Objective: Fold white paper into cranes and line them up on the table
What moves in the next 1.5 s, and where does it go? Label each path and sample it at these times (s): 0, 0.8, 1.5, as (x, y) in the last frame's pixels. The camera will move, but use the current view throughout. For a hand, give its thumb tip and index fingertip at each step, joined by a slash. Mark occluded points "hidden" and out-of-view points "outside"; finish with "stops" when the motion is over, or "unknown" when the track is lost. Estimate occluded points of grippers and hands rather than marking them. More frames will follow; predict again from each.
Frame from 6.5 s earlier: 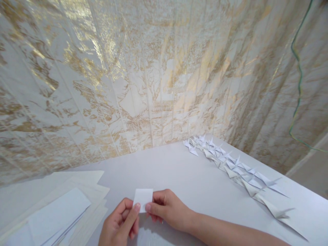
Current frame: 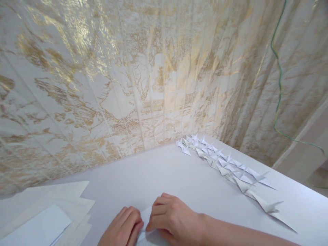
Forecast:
right hand: (156, 230)/(147, 235) (155, 236)/(153, 238) (154, 238)/(149, 239)

